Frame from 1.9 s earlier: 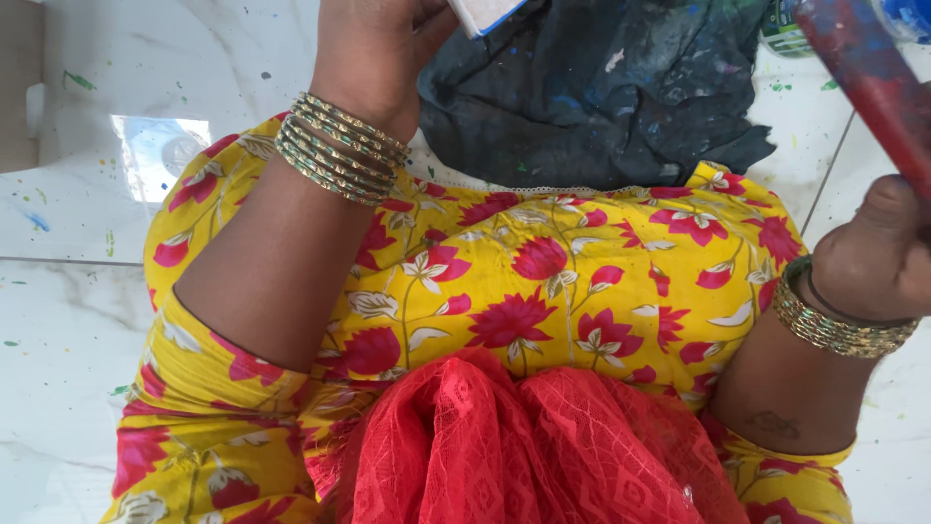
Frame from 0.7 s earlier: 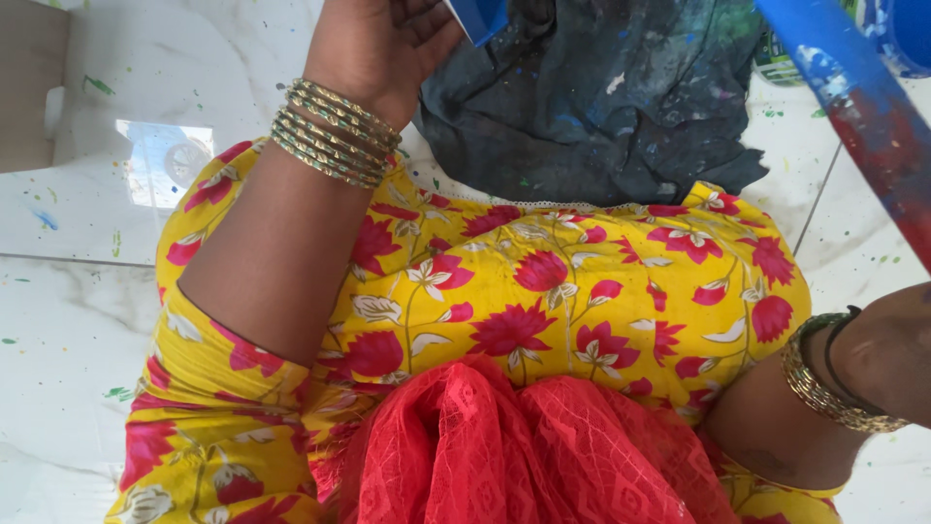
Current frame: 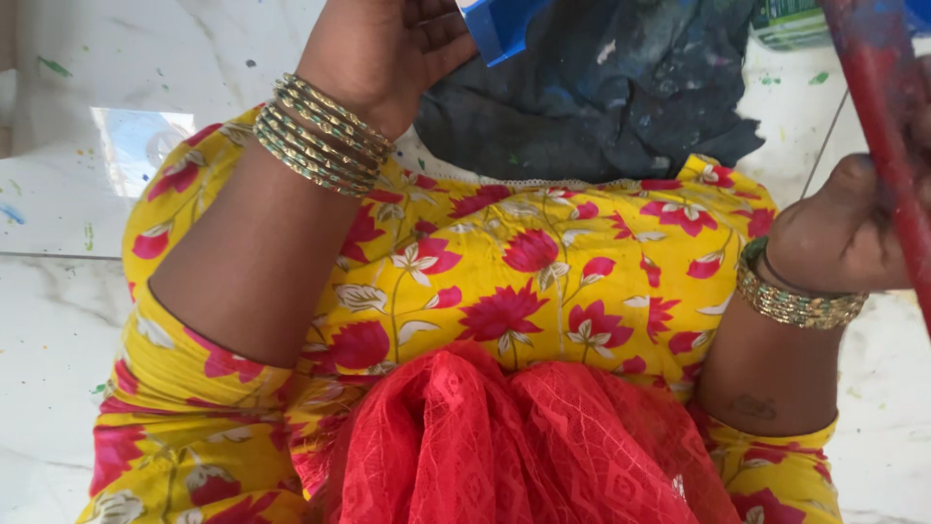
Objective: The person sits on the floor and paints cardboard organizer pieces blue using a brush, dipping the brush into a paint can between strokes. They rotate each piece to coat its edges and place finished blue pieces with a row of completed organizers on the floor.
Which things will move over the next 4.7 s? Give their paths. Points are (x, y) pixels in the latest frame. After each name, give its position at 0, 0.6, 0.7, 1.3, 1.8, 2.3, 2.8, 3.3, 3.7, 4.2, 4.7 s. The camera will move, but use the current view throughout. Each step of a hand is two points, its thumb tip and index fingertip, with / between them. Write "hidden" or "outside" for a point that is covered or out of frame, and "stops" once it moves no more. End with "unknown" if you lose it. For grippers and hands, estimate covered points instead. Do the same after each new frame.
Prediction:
partly painted blue organizer: (502, 25) outside outside outside outside outside outside outside outside (646, 66) (637, 81)
red-handled paintbrush: (887, 109) outside (917, 84) (813, 11) (801, 8) outside outside outside (777, 4) (777, 40) (781, 45)
left hand: outside outside outside outside outside outside outside outside outside (513, 130)/outside (504, 138)/outside
right hand: (851, 166)/(916, 133) (930, 109)/(916, 93) (887, 101)/outside (857, 1)/outside outside outside outside outside outside outside (760, 10)/outside

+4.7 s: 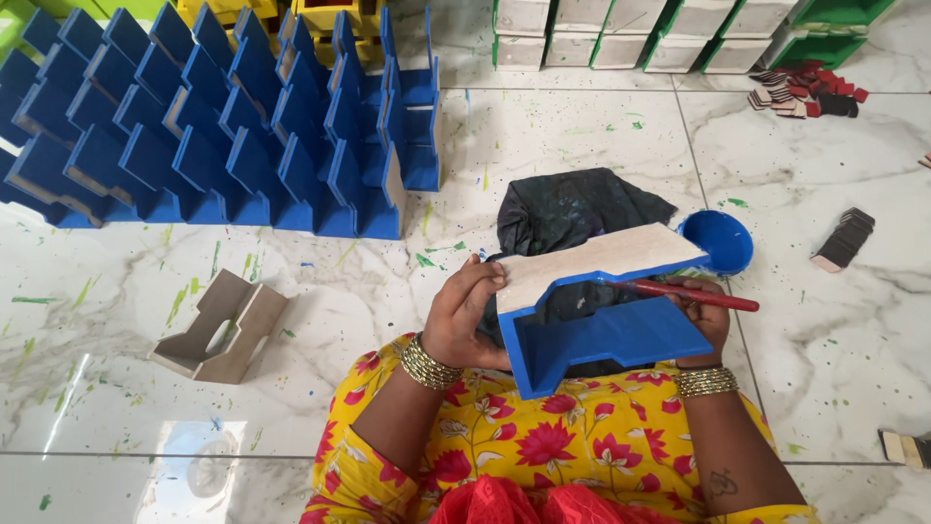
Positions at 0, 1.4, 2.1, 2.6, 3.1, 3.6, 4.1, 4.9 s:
partly painted blue organizer: (599, 309) (625, 220) (637, 248) (642, 226) (664, 201) (653, 212) (629, 197) (543, 186)
red-handled paintbrush: (684, 293) (731, 287) (696, 308) (737, 277) (749, 277) (735, 289) (706, 268) (752, 279)
left hand: (531, 355)/(498, 279) (536, 296)/(576, 253) (528, 278)/(593, 271) (568, 228)/(619, 234) (561, 238)/(574, 223) (532, 235)/(585, 230) (513, 231)/(579, 229) (464, 210)/(511, 201)
right hand: (662, 278)/(682, 260) (757, 254)/(750, 247) (668, 218)/(675, 205) (697, 191)/(701, 174) (731, 203)/(734, 179) (751, 199)/(753, 170) (716, 208)/(723, 168) (746, 263)/(762, 183)

